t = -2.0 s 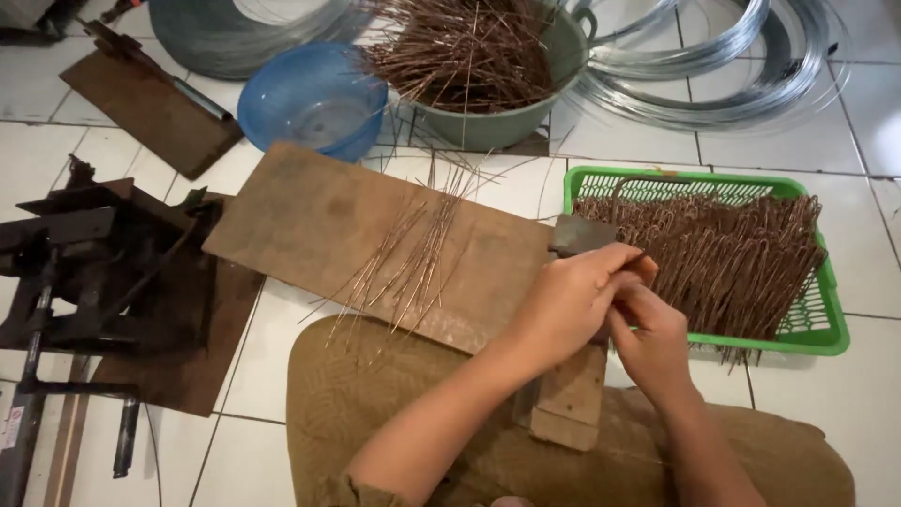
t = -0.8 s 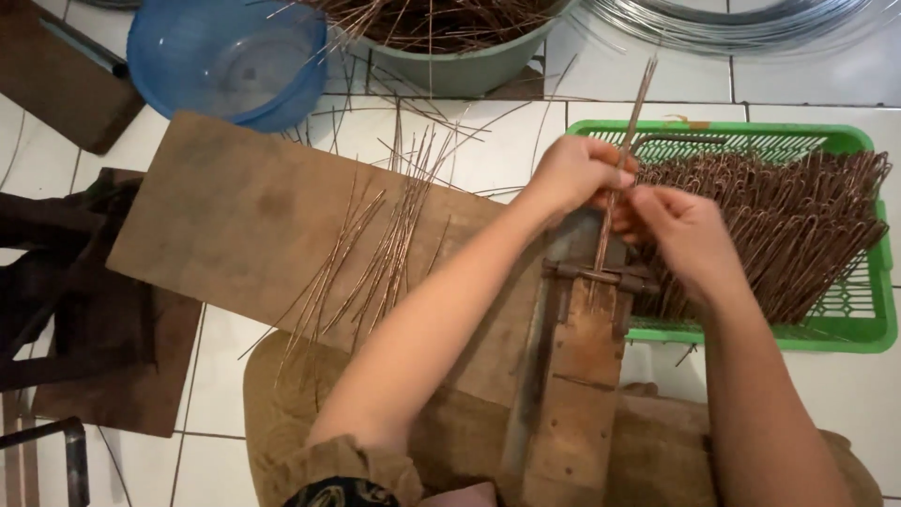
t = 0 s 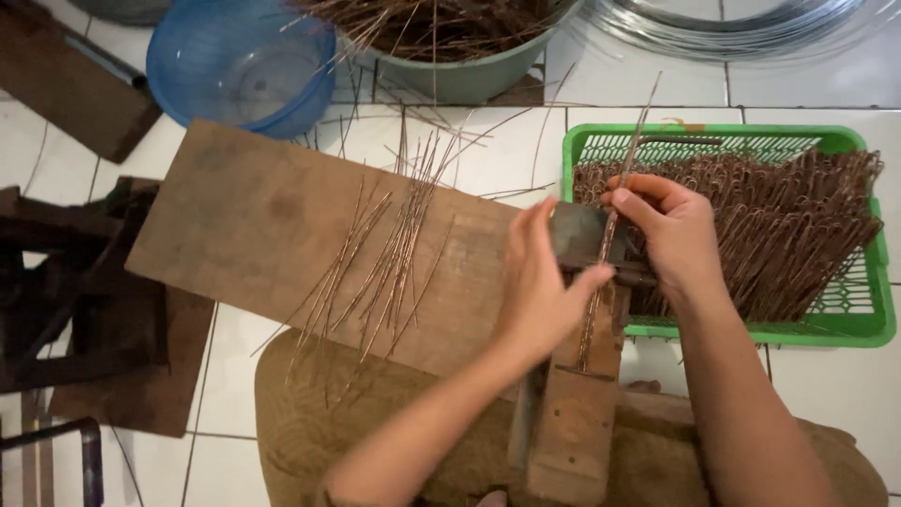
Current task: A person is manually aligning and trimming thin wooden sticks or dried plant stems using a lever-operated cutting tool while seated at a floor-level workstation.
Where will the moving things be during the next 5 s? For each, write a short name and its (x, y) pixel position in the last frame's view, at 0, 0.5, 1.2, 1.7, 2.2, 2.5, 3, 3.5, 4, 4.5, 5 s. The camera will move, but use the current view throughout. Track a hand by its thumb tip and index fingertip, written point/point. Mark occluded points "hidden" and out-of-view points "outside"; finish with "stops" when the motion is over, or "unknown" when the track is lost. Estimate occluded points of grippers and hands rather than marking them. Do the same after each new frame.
bent metal lever handle: (641, 144) (641, 139) (732, 112) (694, 377) (721, 256) (748, 135) (637, 157) stops
small bundle of thin copper-colored sticks: (611, 228) (610, 230) (590, 290) (583, 383) (582, 374) (585, 375) (575, 377) (589, 357) (613, 358) (620, 267) (729, 242)
left hand: (611, 268)/(554, 200) (600, 318)/(533, 254) (589, 307)/(531, 251) (603, 315)/(536, 252) (602, 316)/(532, 252) (601, 323)/(530, 256) (592, 323)/(537, 246) (604, 315)/(590, 253) (622, 323)/(607, 269) (591, 302)/(540, 239) (599, 307)/(537, 241)
right hand: (609, 196)/(614, 176) (648, 146)/(660, 130) (871, 14)/(863, 81) outside unknown

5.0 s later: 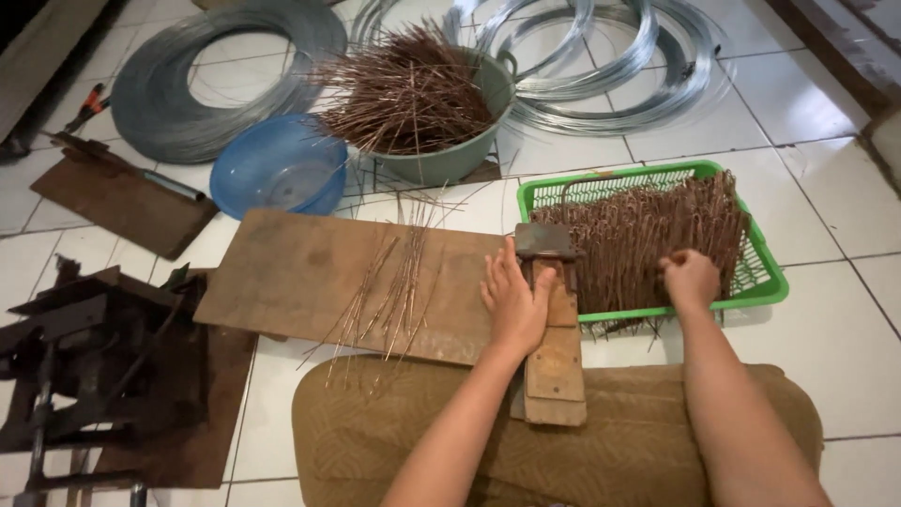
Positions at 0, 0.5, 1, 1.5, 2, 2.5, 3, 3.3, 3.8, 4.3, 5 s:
small bundle of thin copper-colored sticks: hidden hidden (406, 271) (397, 283) (390, 289) (372, 282) (520, 219) (529, 206) (531, 231) (525, 255) (584, 227)
left hand: (553, 269)/(507, 239) (451, 288)/(416, 263) (403, 291)/(394, 297) (387, 296)/(386, 303) (377, 297)/(385, 291) (367, 291)/(374, 288) (538, 242)/(539, 224) (551, 266)/(559, 250) (552, 274)/(556, 249) (547, 273)/(530, 239) (580, 273)/(594, 256)
right hand: (660, 260)/(669, 258) (642, 267)/(660, 266) (627, 270)/(631, 267) (624, 271)/(627, 267) (624, 271)/(626, 267) (626, 272)/(627, 268) (620, 272)/(623, 267) (617, 275)/(616, 269) (607, 268)/(597, 265) (567, 314)/(559, 308) (569, 314)/(560, 309)

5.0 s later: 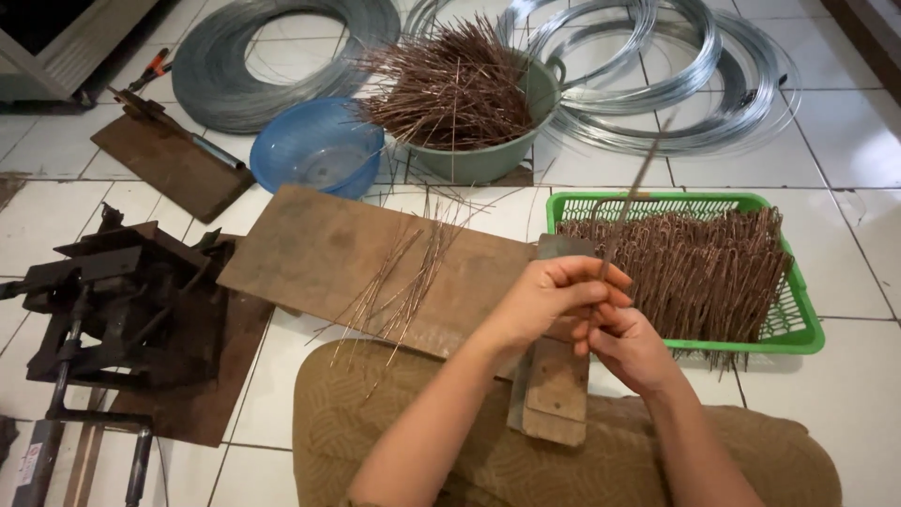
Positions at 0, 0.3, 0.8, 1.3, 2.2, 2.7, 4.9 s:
small bundle of thin copper-colored sticks: (614, 242) (603, 246) (618, 235) (613, 162) (580, 244) (579, 248) (569, 337)
left hand: (603, 287)/(619, 273) (613, 277)/(609, 252) (618, 253)/(618, 243) (620, 171)/(616, 160) (589, 241)/(585, 236) (586, 254)/(579, 247) (581, 287)/(533, 256)
right hand: (585, 329)/(577, 323) (584, 305)/(580, 304) (583, 300)/(580, 292) (580, 232)/(579, 232) (577, 223)/(575, 215) (576, 226)/(575, 217) unknown

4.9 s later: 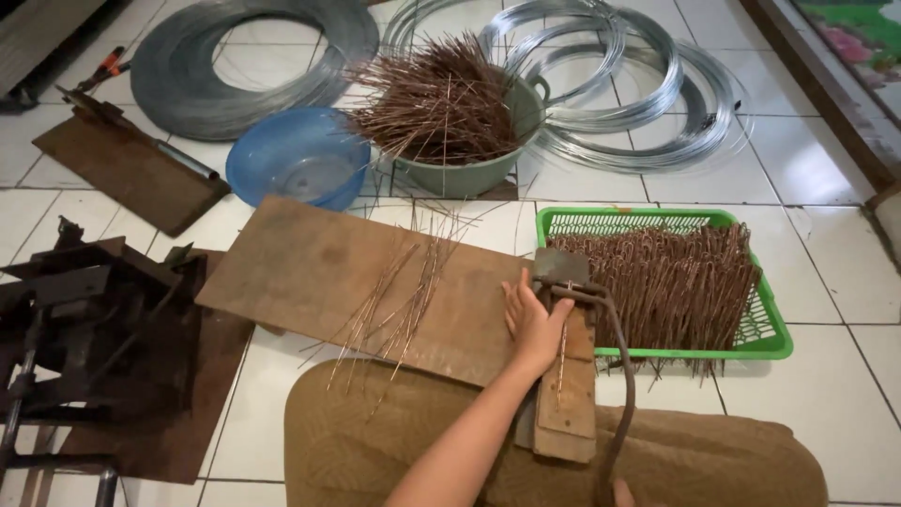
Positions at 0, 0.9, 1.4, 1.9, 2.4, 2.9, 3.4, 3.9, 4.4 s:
small bundle of thin copper-colored sticks: (563, 352) (563, 343) (563, 346) (580, 347) (566, 275) (657, 292) hidden hidden hidden
left hand: (574, 302)/(524, 271) (568, 299)/(524, 262) (568, 294)/(575, 279) (577, 296)/(576, 281) (568, 290)/(536, 259) (577, 292)/(536, 260) (563, 284)/(530, 255) (427, 302)/(417, 301) (410, 292)/(407, 300)

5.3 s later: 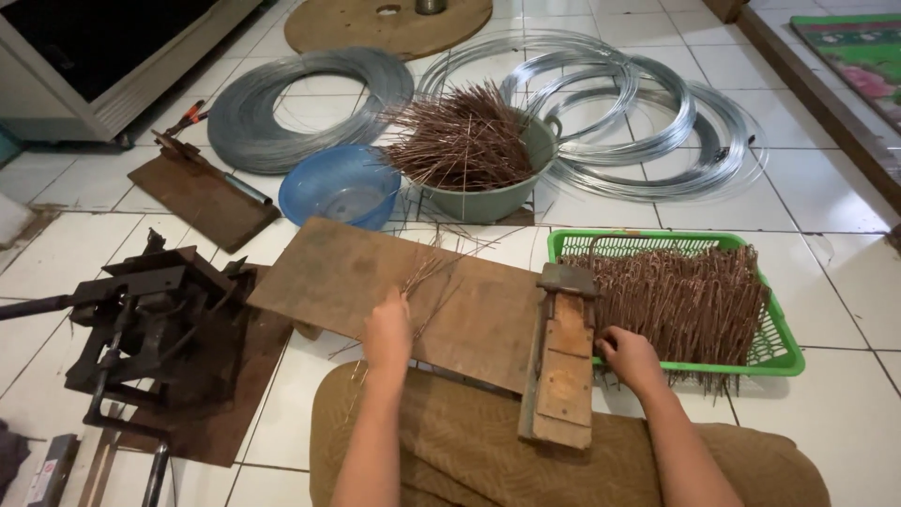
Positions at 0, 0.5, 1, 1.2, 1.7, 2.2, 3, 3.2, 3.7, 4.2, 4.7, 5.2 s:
small bundle of thin copper-colored sticks: (408, 292) (412, 294) (391, 283) (425, 277) (442, 292) (424, 285) (475, 293) (470, 292) (510, 311) (547, 358) (602, 265) (617, 215)
left hand: (403, 296)/(400, 308) (407, 302)/(410, 304) (393, 295)/(396, 284) (431, 280)/(429, 258) (459, 297)/(444, 293) (434, 291)/(425, 293) (477, 286)/(482, 279) (462, 283)/(462, 271) (514, 304)/(515, 293) (539, 321)/(550, 308) (605, 283)/(603, 267) (614, 222)/(620, 217)
right hand: (600, 344)/(599, 338) (598, 346)/(597, 339) (596, 348)/(595, 343) (594, 348)/(595, 344) (594, 352)/(595, 347) (592, 354)/(595, 351) (593, 352)/(596, 346) (607, 325)/(605, 320) (555, 367)/(544, 361) (567, 373)/(542, 374) (575, 319)/(576, 318) (590, 266)/(590, 265)

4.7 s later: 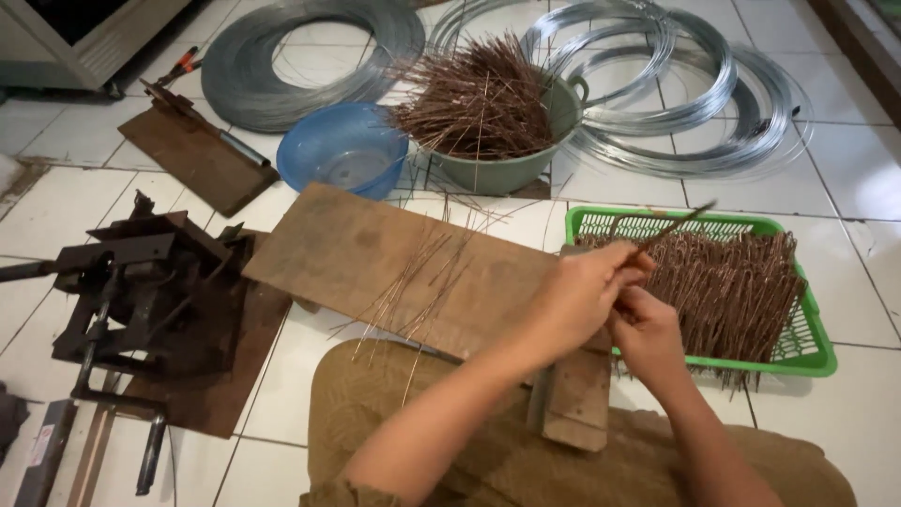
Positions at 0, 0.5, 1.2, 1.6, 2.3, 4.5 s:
bent metal lever handle: (619, 220) (619, 220) (619, 220) (619, 220) (619, 220) (685, 356)
small bundle of thin copper-colored sticks: (636, 253) (656, 195) (617, 197) (604, 234) (606, 261) (597, 351)
left hand: (643, 279)/(641, 258) (656, 205)/(663, 199) (632, 197)/(629, 196) (614, 225)/(610, 226) (614, 263)/(601, 258) (619, 307)/(552, 271)
right hand: (598, 308)/(599, 307) (618, 250)/(617, 248) (601, 239)/(597, 241) (614, 225)/(612, 226) (606, 229)/(605, 224) outside/(831, 494)

